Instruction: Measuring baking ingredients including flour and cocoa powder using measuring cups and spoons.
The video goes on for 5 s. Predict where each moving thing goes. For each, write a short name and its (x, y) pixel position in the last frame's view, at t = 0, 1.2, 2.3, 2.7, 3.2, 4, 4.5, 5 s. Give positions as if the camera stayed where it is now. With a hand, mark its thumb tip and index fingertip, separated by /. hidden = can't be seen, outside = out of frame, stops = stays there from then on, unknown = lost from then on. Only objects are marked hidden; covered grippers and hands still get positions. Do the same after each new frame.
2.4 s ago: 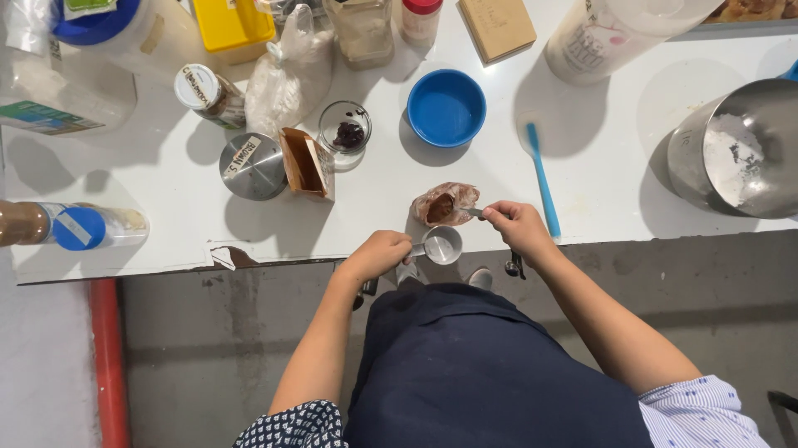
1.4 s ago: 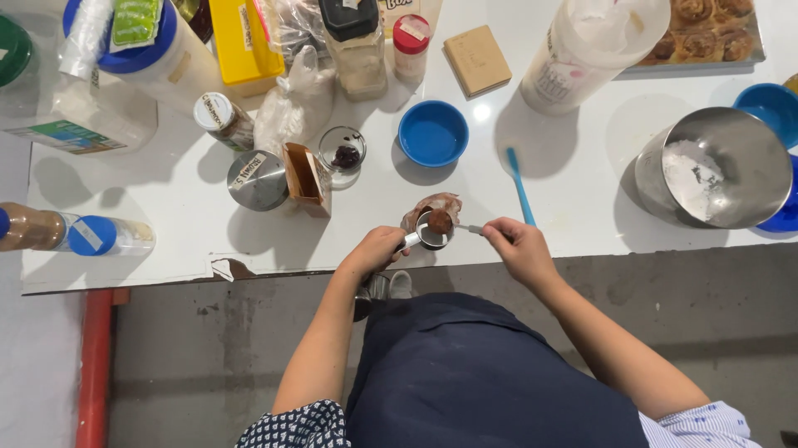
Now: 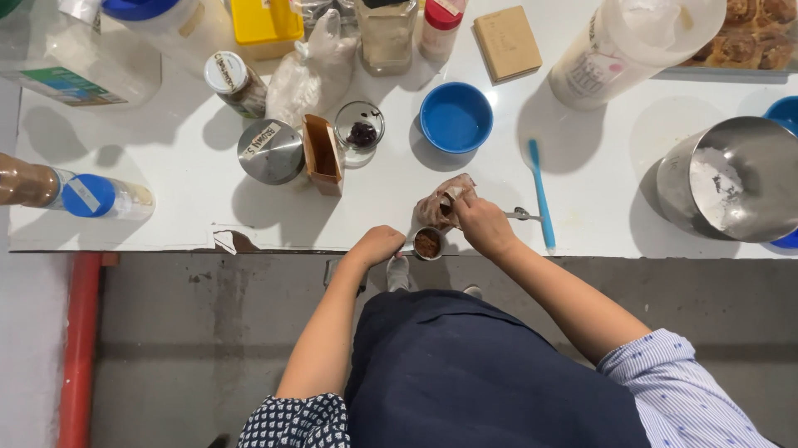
set of steel measuring cups: (428, 244) (419, 234) (426, 230) (427, 232) (422, 233) (419, 237) (420, 233) (437, 217)
set of metal measuring spoons: (480, 210) hidden (477, 210) (474, 210) (475, 210) (468, 212) (473, 212) (503, 216)
left hand: (400, 240)/(397, 254) (395, 228)/(390, 243) (398, 229)/(394, 246) (401, 230)/(397, 248) (394, 233)/(392, 250) (392, 237)/(387, 255) (388, 235)/(385, 253) (402, 221)/(404, 240)
right hand: (466, 215)/(464, 207) (472, 206)/(472, 210) (488, 208)/(481, 216) (482, 217)/(470, 214) (485, 217)/(470, 215) (480, 219)/(466, 217) (486, 217)/(473, 218) (519, 226)/(505, 221)

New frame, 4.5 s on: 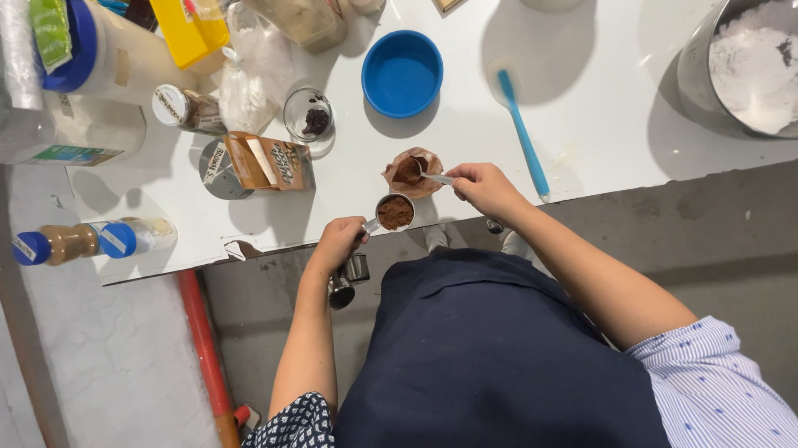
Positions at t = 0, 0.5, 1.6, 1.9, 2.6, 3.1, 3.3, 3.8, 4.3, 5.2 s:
set of steel measuring cups: (394, 213) (404, 194) (413, 190) (414, 185) (413, 186) (414, 190) (410, 192) (378, 197) (362, 194) (376, 183)
set of metal measuring spoons: (443, 179) (462, 183) (442, 202) (436, 207) (436, 200) (438, 204) (432, 207) (427, 183) (464, 177) (509, 158)
left hand: (360, 223)/(362, 241) (368, 208)/(375, 226) (380, 199)/(387, 219) (379, 196)/(387, 216) (379, 197)/(386, 217) (380, 199)/(386, 219) (377, 200)/(384, 219) (346, 211)/(352, 230) (338, 214)/(344, 229) (358, 210)/(365, 220)
right hand: (455, 183)/(446, 184) (479, 192)/(468, 186) (455, 208)/(445, 201) (449, 216)/(438, 205) (449, 209)/(441, 199) (449, 208)/(441, 198) (447, 213)/(437, 203) (437, 185)/(435, 177) (443, 173)/(442, 172) (453, 159)/(453, 159)

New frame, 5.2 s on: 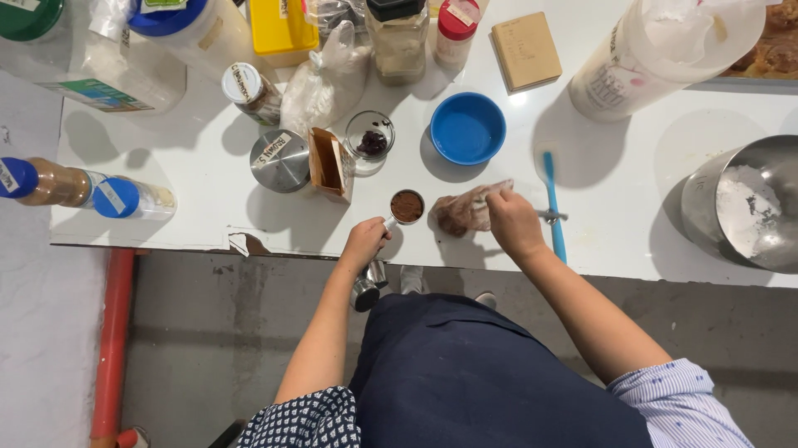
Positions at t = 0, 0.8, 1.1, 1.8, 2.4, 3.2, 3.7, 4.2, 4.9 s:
set of steel measuring cups: (407, 207) (427, 186) (440, 188) (429, 185) (438, 210) (458, 219) (468, 210) (469, 211) (462, 210)
set of metal measuring spoons: (544, 215) (514, 251) (504, 263) (506, 215) (506, 215) (518, 219) (510, 229) (511, 228) (532, 216)
plastic bag of cocoa powder: (468, 209) (475, 204) (481, 200) (475, 207) stops
left hand: (382, 227)/(386, 238) (413, 212)/(422, 212) (426, 212)/(433, 217) (417, 215)/(421, 218) (405, 234)/(410, 243) (427, 231)/(431, 244) (436, 223)/(442, 236) (435, 225)/(440, 236) (429, 224)/(434, 235)
right hand: (493, 204)/(493, 204) (493, 211)/(490, 206) (492, 216)/(489, 214) (515, 217)/(507, 214) (518, 217)/(510, 214) (535, 223)/(524, 219) (518, 243)/(514, 227) (522, 241)/(516, 227) (547, 224)/(537, 216)

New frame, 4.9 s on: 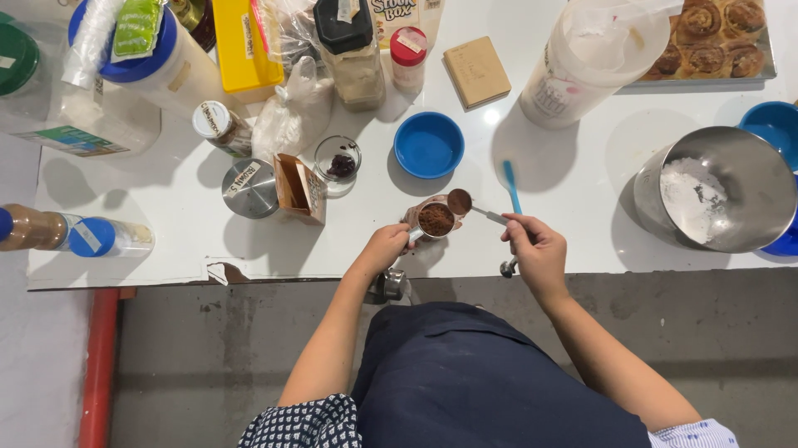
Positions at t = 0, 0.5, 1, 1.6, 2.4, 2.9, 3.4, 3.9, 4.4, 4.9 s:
set of steel measuring cups: (435, 220) (414, 217) (407, 218) (449, 226) (395, 226) (399, 228) (422, 229) (436, 216) (431, 215) (430, 214)
set of metal measuring spoons: (495, 218) (485, 222) (465, 227) (511, 227) (453, 220) (459, 213) (471, 211) (473, 226) stops
left hand: (405, 236)/(410, 247) (382, 237)/(387, 249) (375, 239)/(380, 250) (418, 237)/(422, 248) (364, 245)/(368, 257) (367, 245)/(370, 258) (387, 242)/(391, 253) (405, 230)/(410, 241) stops
right hand: (510, 224)/(501, 217) (499, 223)/(492, 221) (469, 237)/(465, 226) (525, 236)/(519, 228) (451, 223)/(449, 220) (469, 211)/(463, 211) (484, 211)/(477, 209) (483, 239)/(477, 226) stops

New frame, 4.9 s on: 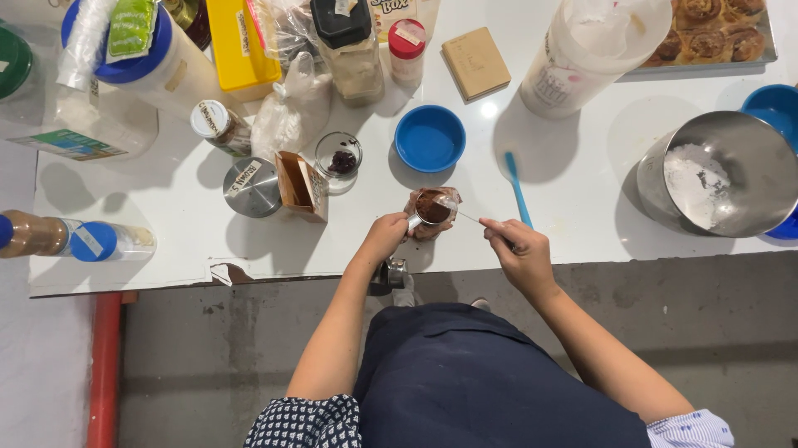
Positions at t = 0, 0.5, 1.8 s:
set of steel measuring cups: (431, 208) (434, 212) (397, 213)
set of metal measuring spoons: (476, 220) (467, 220) (442, 221)
left hand: (404, 225)/(409, 236) (407, 227)/(412, 239) (366, 235)/(371, 247)
right hand: (489, 233)/(479, 221) (477, 233)/(468, 222) (445, 227)/(440, 220)

